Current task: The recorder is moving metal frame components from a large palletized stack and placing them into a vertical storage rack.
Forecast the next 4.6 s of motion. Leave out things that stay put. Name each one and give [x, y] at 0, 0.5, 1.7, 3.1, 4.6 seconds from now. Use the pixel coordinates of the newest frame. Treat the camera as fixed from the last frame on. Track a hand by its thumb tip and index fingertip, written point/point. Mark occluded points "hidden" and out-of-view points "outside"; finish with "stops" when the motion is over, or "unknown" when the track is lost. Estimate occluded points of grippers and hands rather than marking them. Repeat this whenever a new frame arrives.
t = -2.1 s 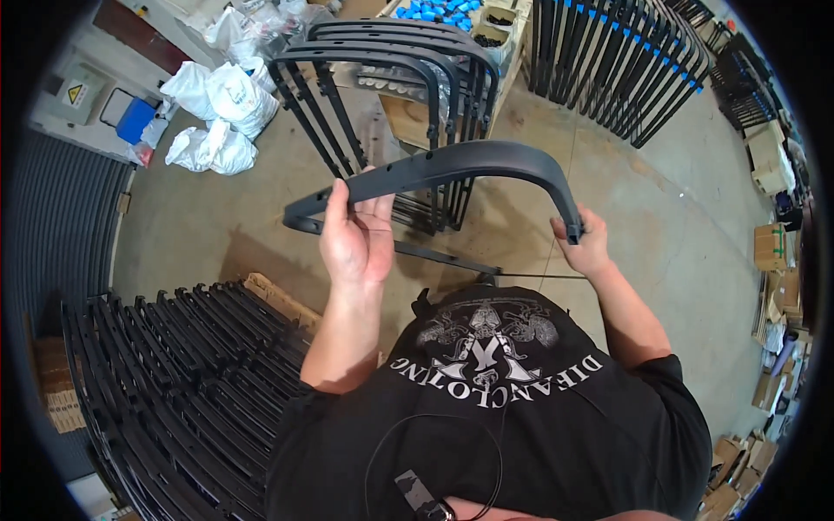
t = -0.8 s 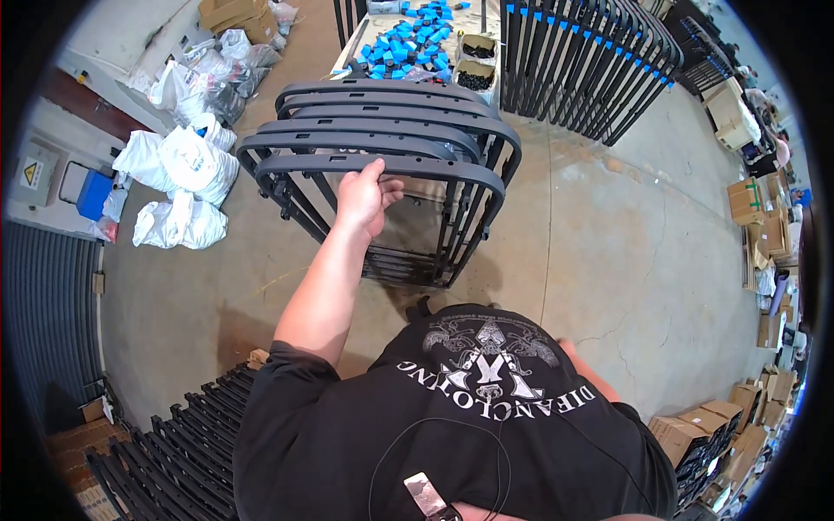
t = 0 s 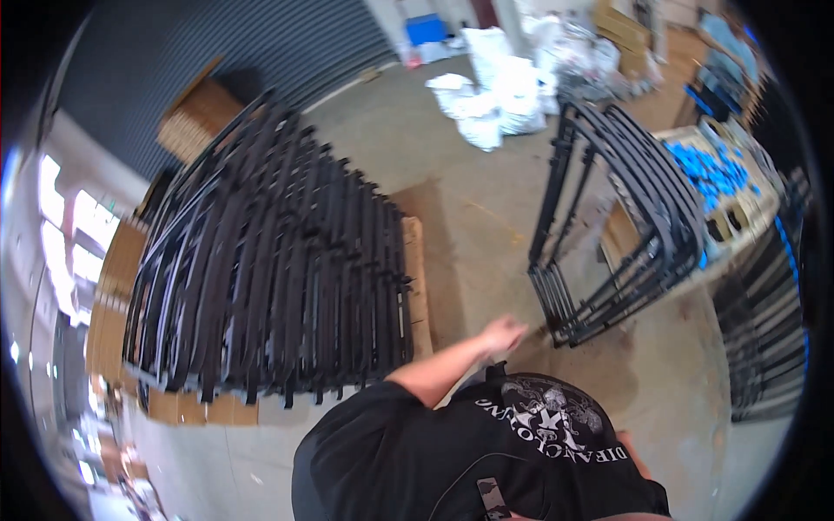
black metal U-shaped frame: hidden [148, 340] [114, 350] [195, 70] [540, 234]
left hand: [522, 326]/[517, 338] [243, 406]/[234, 405] [157, 414]/[154, 405] [327, 403]/[330, 403] [556, 168]/[557, 176]
right hand: [608, 430]/[609, 435] [581, 369]/[586, 371] [76, 261]/[88, 267] unknown

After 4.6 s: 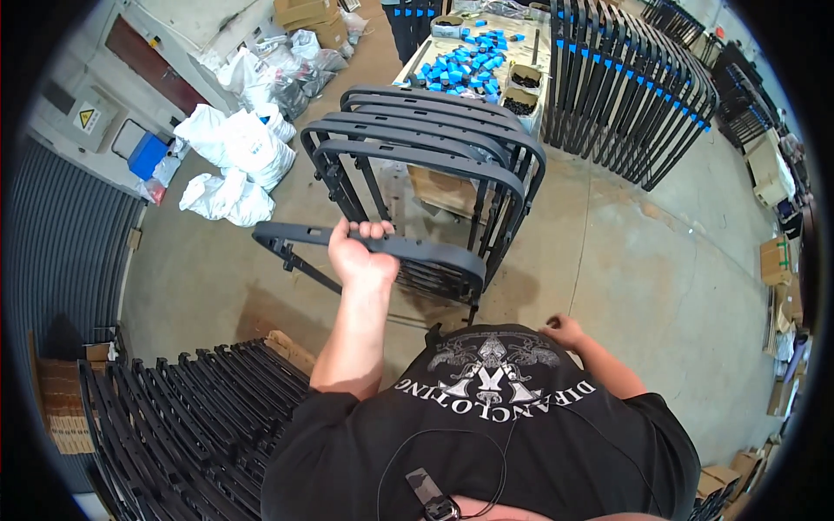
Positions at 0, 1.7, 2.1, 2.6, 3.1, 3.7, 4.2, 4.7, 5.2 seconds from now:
black metal U-shaped frame: [378, 267] [412, 226] stops
black metal U-shaped frame: hidden hidden [127, 486] [127, 486] [127, 486] [120, 507] hidden hidden [143, 413]
left hand: [350, 221]/[359, 230] [423, 404]/[430, 410] outside outside outside outside outside outside outside
right hand: [541, 334]/[551, 325] [583, 356]/[587, 354] [480, 308]/[481, 308] [331, 420]/[337, 419] [98, 422]/[100, 421] unknown

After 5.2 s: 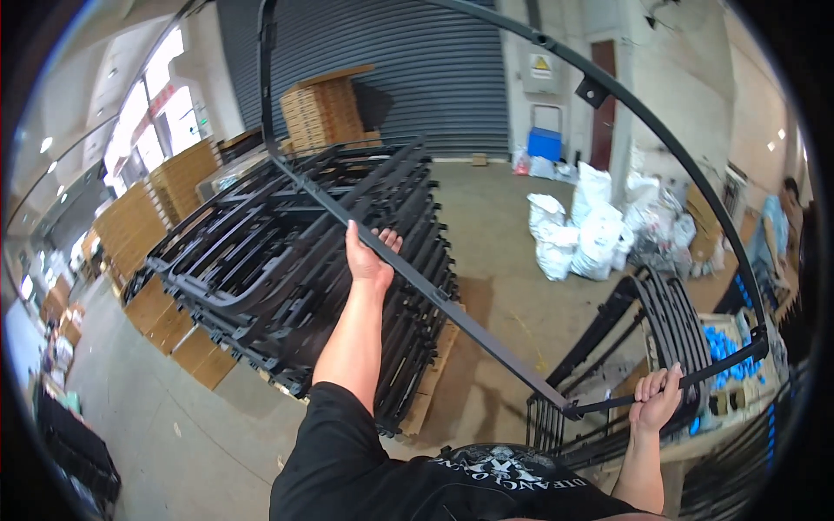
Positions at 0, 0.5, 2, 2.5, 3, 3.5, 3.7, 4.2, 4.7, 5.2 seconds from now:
black metal U-shaped frame: [508, 195] [628, 246] [575, 399] [593, 369] [607, 359] [606, 372] [604, 380] [594, 374] stops
left hand: [351, 226]/[376, 232] [499, 233]/[509, 248] [548, 320]/[541, 313] [497, 344]/[490, 348] [462, 377]/[457, 378] [475, 391]/[473, 393] [455, 418]/[451, 420] [392, 421]/[393, 425] [373, 369]/[372, 370] [192, 289]/[185, 302]
right hand: [682, 365]/[665, 386] [684, 505]/[671, 511] [612, 395]/[625, 400] [609, 328]/[616, 337] [622, 322]/[634, 300] [642, 323]/[658, 314] [640, 321]/[656, 317] [631, 320]/[650, 306] [420, 207]/[422, 204] [369, 170]/[370, 169]

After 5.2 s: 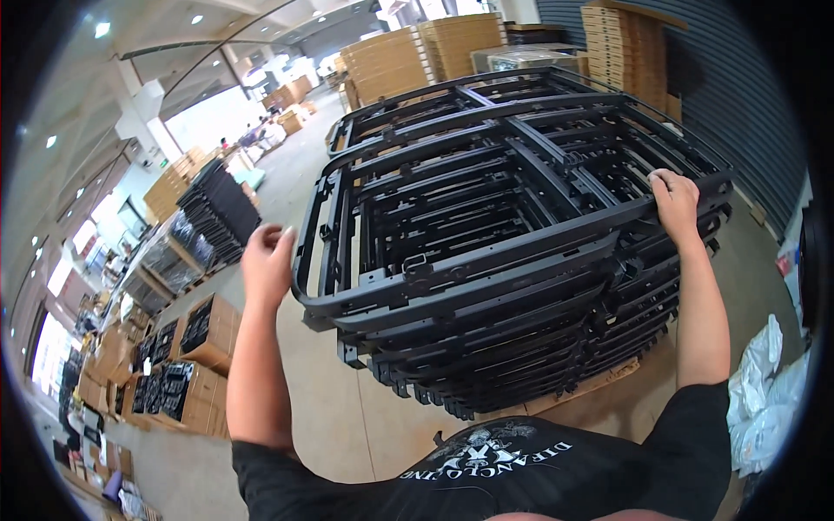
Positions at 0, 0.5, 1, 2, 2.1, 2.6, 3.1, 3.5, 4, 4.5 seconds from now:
black metal U-shaped frame: [482, 195] [530, 168] [551, 105] hidden hidden hidden outside outside outside outside
left hand: [290, 229]/[284, 234] [284, 196]/[279, 207] [239, 178]/[240, 183] unknown
right hand: [653, 179]/[655, 176] [674, 176]/[706, 190] [750, 242]/[737, 238] unknown

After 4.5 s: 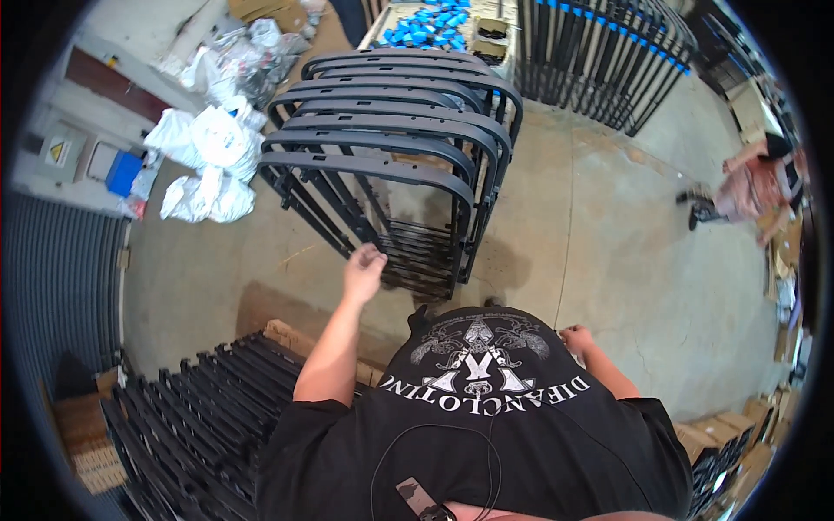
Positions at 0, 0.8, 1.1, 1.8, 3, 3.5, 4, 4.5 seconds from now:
left hand: [382, 258]/[375, 247] [431, 424]/[426, 424] [469, 425]/[457, 420] outside unknown
right hand: [560, 331]/[562, 334] [471, 213]/[485, 199] [479, 224]/[490, 217] [418, 357]/[421, 351] outside outside outside outside

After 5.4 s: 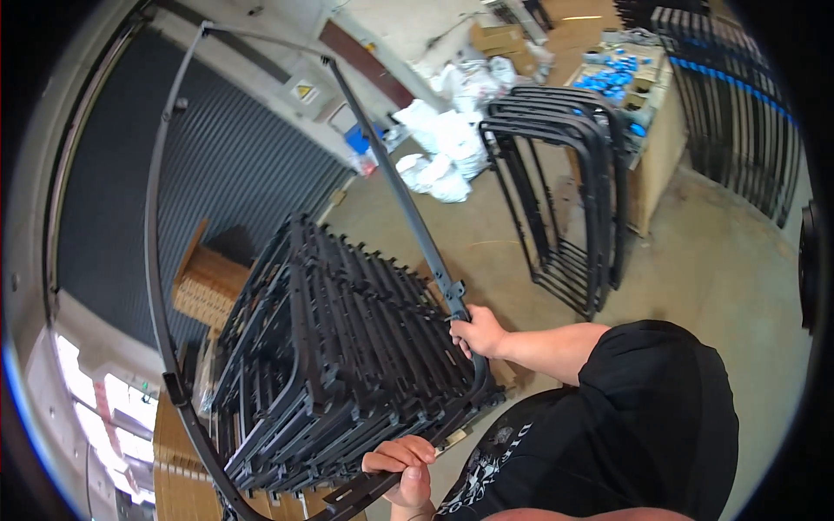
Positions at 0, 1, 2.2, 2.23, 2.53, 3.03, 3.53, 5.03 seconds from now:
black metal U-shaped frame: [306, 274] [701, 206] [524, 224] [523, 224] [531, 215] [542, 217] stops
left hand: [418, 464]/[398, 464] [671, 218]/[661, 216] [505, 187]/[509, 184] [501, 184]/[506, 181] [503, 164]/[511, 157] [519, 238]/[517, 235] [537, 293]/[530, 290] [300, 393]/[286, 389]
right hand: [454, 327]/[456, 327] [625, 272]/[621, 272] [611, 366]/[615, 372] [612, 368]/[615, 375] [624, 391]/[625, 397] [614, 419]/[615, 426] [704, 341]/[705, 342] [383, 331]/[390, 336]

